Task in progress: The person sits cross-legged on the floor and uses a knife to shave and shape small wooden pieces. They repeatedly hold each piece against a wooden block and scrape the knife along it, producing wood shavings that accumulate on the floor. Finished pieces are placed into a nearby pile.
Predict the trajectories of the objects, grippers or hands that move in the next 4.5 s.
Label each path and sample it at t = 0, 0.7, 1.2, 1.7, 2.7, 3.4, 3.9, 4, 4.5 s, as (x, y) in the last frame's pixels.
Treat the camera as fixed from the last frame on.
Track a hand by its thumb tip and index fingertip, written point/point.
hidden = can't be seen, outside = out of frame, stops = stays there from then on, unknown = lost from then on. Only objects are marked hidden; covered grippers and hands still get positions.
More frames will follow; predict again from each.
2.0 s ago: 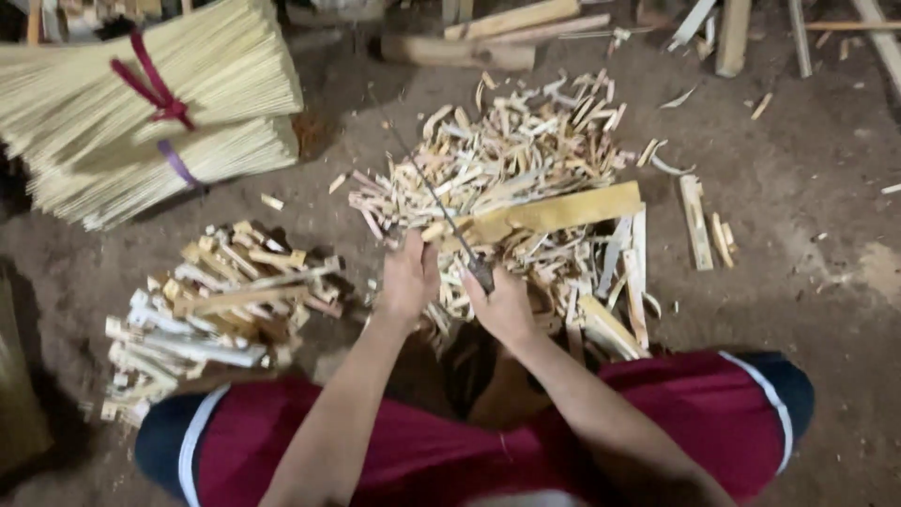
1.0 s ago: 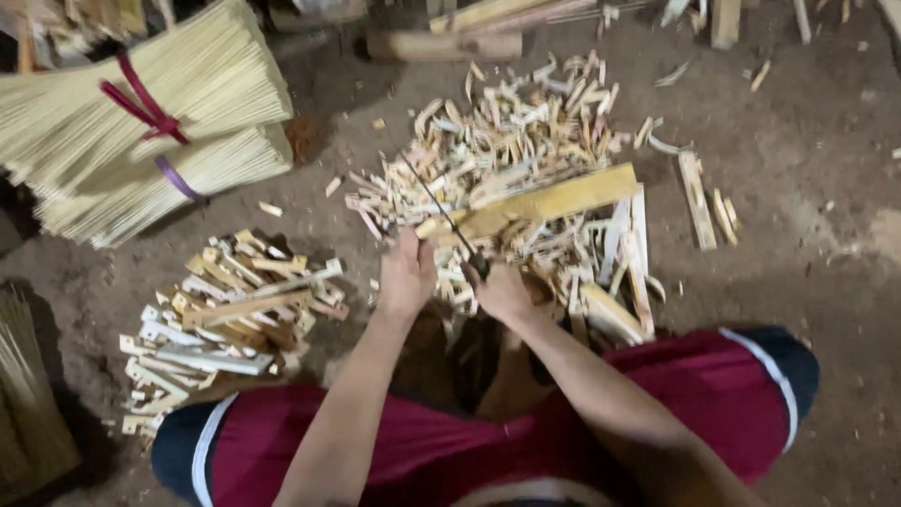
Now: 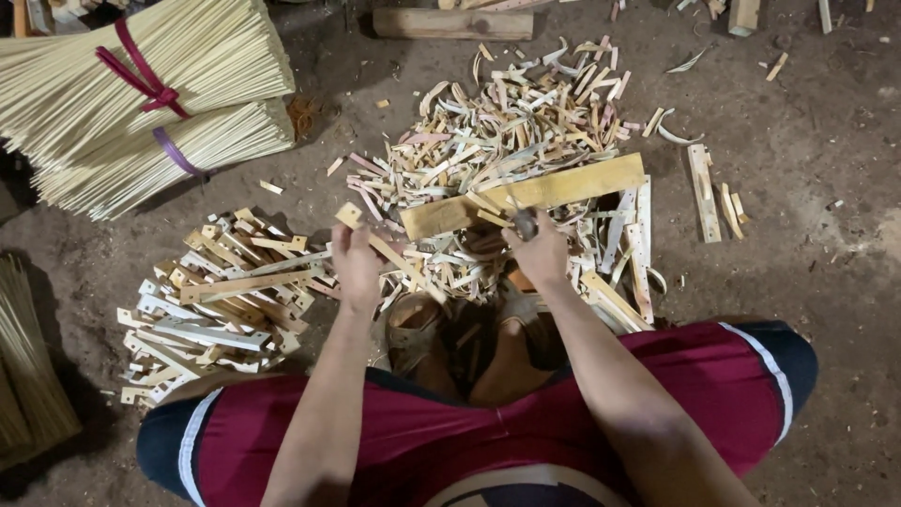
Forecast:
long-bladed knife: (518, 211) (444, 177) (425, 188) (422, 203) (488, 162) (674, 187) (678, 185) (714, 156) (462, 162)
small tan wooden slat with holes: (393, 255) (436, 272) (424, 278) (416, 296) (253, 204) stops
small pale wooden slat with holes: (643, 225) (643, 225) (643, 225) (643, 225) (643, 225) (643, 225) (651, 210) (669, 198) (435, 197)
left hand: (351, 226)/(354, 221) (451, 227)/(453, 237) (450, 271)/(443, 276) (413, 247)/(413, 256) (330, 200)/(340, 196) (496, 243)/(492, 228) (478, 235)/(474, 230) (480, 236)/(474, 231) (432, 208)/(427, 201)
right hand: (496, 235)/(520, 229) (468, 267)/(481, 273) (495, 289)/(509, 288) (447, 284)/(465, 291) (492, 240)/(510, 247) (642, 237)/(650, 251) (650, 236)/(657, 243) (656, 220)/(671, 224) (479, 244)/(497, 244)

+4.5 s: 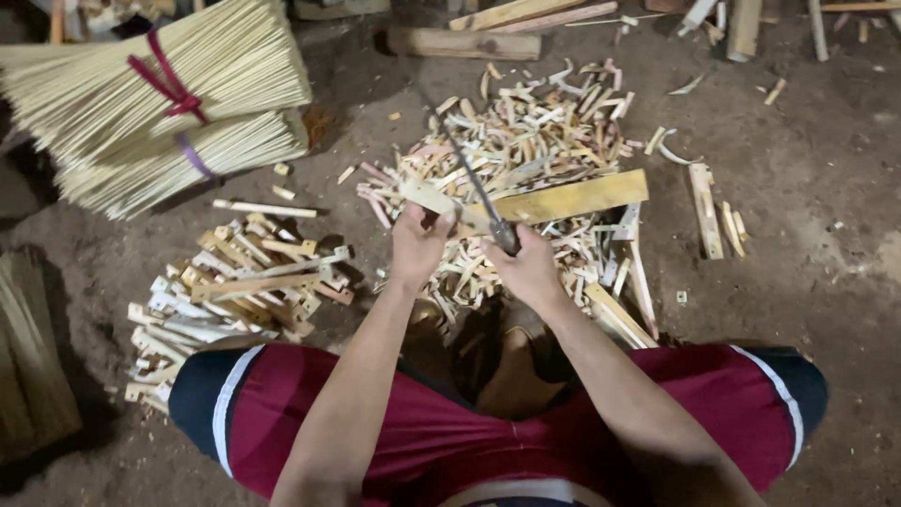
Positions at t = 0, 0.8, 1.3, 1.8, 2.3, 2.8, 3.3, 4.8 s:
long-bladed knife: (469, 172) (481, 203) (505, 160) (442, 197) (444, 215) (432, 206) (435, 207) (428, 193)
small pale wooden slat with holes: (442, 206) (438, 221) (433, 218) (425, 223) (424, 226) (426, 222) (423, 228) (424, 218)
left hand: (439, 216)/(434, 209) (431, 229)/(414, 212) (425, 231)/(408, 215) (418, 231)/(421, 232) (430, 233)/(408, 220) (434, 233)/(413, 217) (425, 240)/(410, 225) (430, 231)/(408, 214)
right hand: (483, 251)/(500, 252) (467, 252)/(484, 263) (480, 257)/(483, 252) (464, 262)/(479, 274) (463, 256)/(473, 284) (451, 248)/(457, 279) (458, 260)/(469, 290) (451, 251)/(466, 258)

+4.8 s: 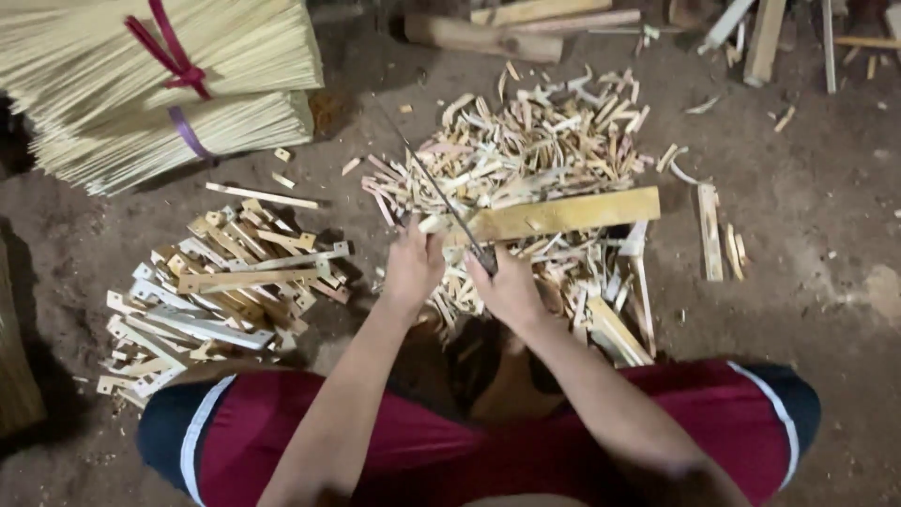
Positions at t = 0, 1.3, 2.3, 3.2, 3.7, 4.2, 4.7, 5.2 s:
long-bladed knife: (443, 199) (450, 220) (494, 196) (465, 177) (446, 191) (450, 214) (447, 214) (444, 211)
small pale wooden slat with holes: (436, 224) (434, 230) (498, 297) (416, 227) (417, 224) (428, 220) (433, 228) (439, 228)
left hand: (443, 239)/(420, 218) (436, 245)/(417, 223) (478, 309)/(497, 286) (424, 232)/(418, 236) (422, 230)/(414, 235) (429, 232)/(428, 232) (443, 239)/(432, 237) (445, 242)/(435, 243)
right hand: (464, 261)/(478, 268) (474, 275)/(489, 285) (475, 250)/(478, 259) (468, 259)/(484, 287) (452, 259)/(477, 286) (471, 269)/(479, 298) stops

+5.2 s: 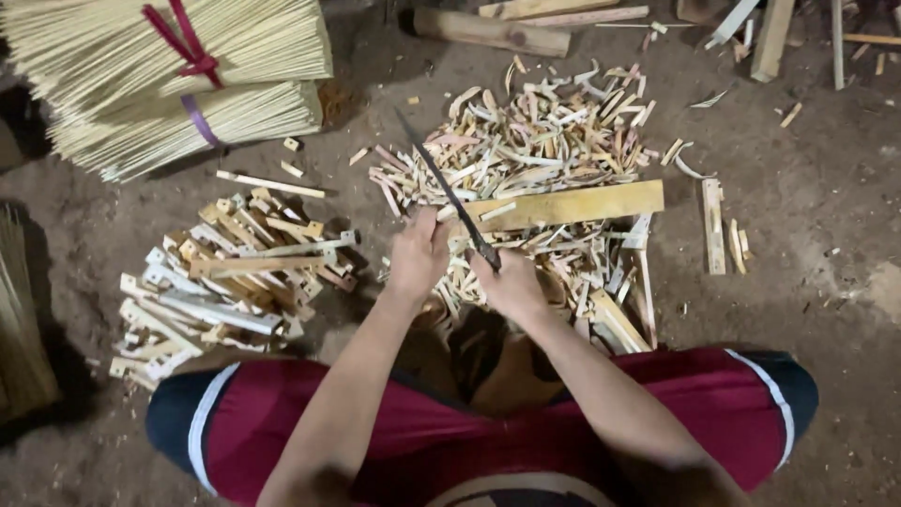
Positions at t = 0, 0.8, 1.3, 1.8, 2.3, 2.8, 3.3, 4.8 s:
long-bladed knife: (450, 197) (451, 194) (453, 200) (454, 200) (455, 195) (458, 203) (461, 204) (512, 171)
small pale wooden slat with holes: (445, 214) (446, 213) (448, 220) (444, 211) (443, 212) (442, 215) (439, 223) (422, 220)
left hand: (451, 228)/(442, 229) (454, 225)/(447, 225) (455, 232)/(446, 235) (449, 224)/(440, 228) (451, 221)/(446, 222) (441, 227)/(436, 223) (443, 235)/(434, 221) (399, 212)/(394, 209)
right hand: (464, 263)/(484, 287) (469, 265)/(485, 287) (465, 265)/(480, 289) (467, 258)/(488, 277) (462, 259)/(481, 284) (471, 261)/(489, 272) (466, 265)/(480, 290) (499, 242)/(505, 257)

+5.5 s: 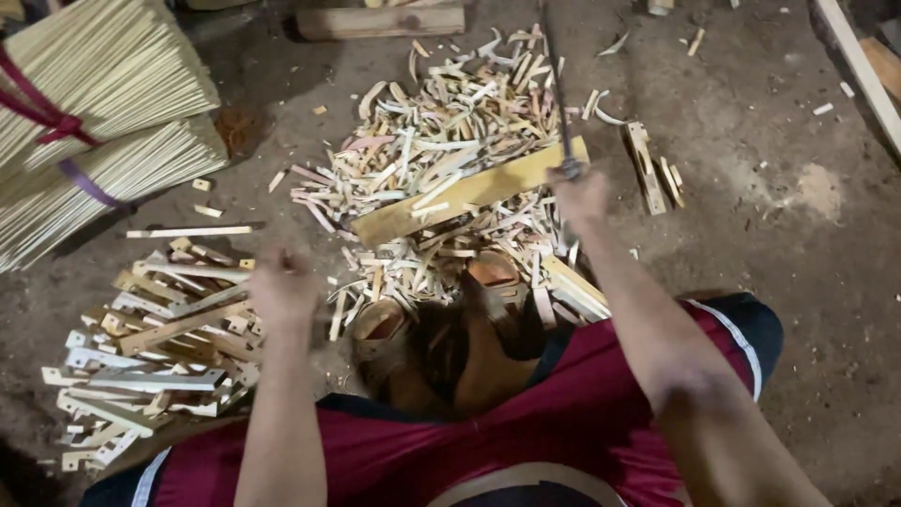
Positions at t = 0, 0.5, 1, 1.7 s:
long-bladed knife: (558, 96) (678, 151) (663, 152) (619, 94)
small beige wooden slat with holes: (646, 168) (646, 168) (649, 160) (582, 110)
left hand: (300, 255)/(300, 263) (401, 234)/(391, 223) (399, 236)/(390, 227) (412, 243)/(413, 233)
right hand: (540, 176)/(551, 178) (657, 207)/(660, 208) (643, 207)/(654, 209) (574, 171)/(591, 188)

